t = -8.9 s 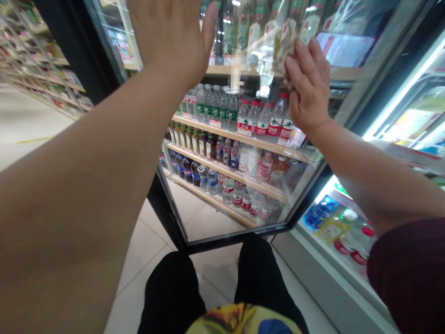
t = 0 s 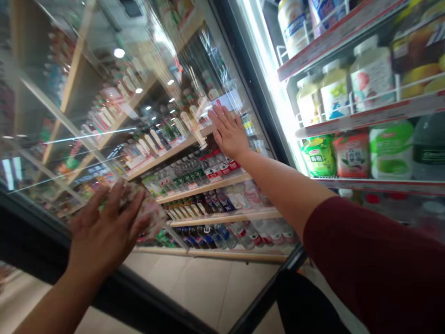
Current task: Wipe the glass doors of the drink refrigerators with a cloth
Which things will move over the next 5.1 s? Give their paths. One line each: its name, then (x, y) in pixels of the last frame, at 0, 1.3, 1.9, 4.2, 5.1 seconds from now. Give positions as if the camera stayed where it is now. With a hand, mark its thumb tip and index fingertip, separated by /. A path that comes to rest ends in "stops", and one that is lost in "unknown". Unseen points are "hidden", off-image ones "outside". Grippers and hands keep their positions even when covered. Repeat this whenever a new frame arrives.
beige patterned cloth: (132, 210) (161, 177) (108, 137) (182, 143) (160, 167)
left hand: (141, 215)/(146, 189) (168, 195)/(166, 173) (157, 156)/(139, 130) (187, 152)/(180, 124) unknown

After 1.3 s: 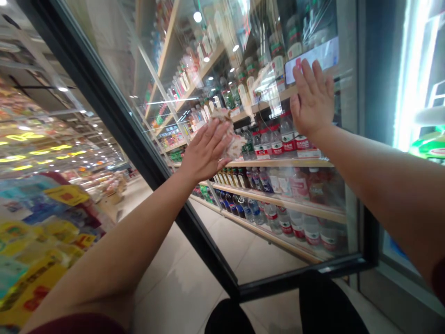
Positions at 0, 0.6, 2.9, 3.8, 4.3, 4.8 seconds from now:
beige patterned cloth: (225, 135) (195, 86) (252, 103) (226, 126) (213, 137) (245, 175)
left hand: (228, 154)/(229, 133) (228, 113)/(217, 83) (255, 114)/(256, 80) unknown

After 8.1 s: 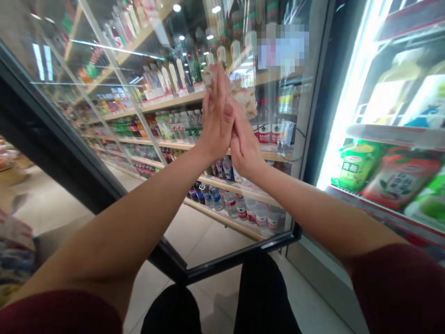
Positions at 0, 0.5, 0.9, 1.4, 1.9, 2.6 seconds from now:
beige patterned cloth: (233, 95) (233, 101) (218, 86) (230, 17) outside outside
left hand: (224, 107)/(222, 58) (160, 131)/(145, 92) (163, 131)/(151, 91) (164, 129)/(153, 90) (161, 129)/(152, 89) (97, 25)/outside
right hand: (236, 132)/(237, 88) (231, 123)/(217, 104) (213, 112)/(209, 86) (227, 71)/(221, 38) outside (149, 19)/outside

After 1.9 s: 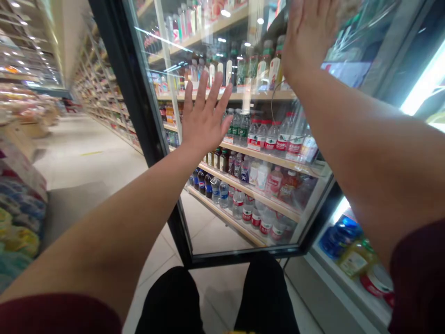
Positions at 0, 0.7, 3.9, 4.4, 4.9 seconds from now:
beige patterned cloth: (334, 11) outside hidden hidden hidden
left hand: (233, 117)/(235, 82) (217, 24)/outside (219, 12)/outside (206, 30)/outside (213, 14)/outside
right hand: (288, 15)/outside (257, 27)/outside unknown

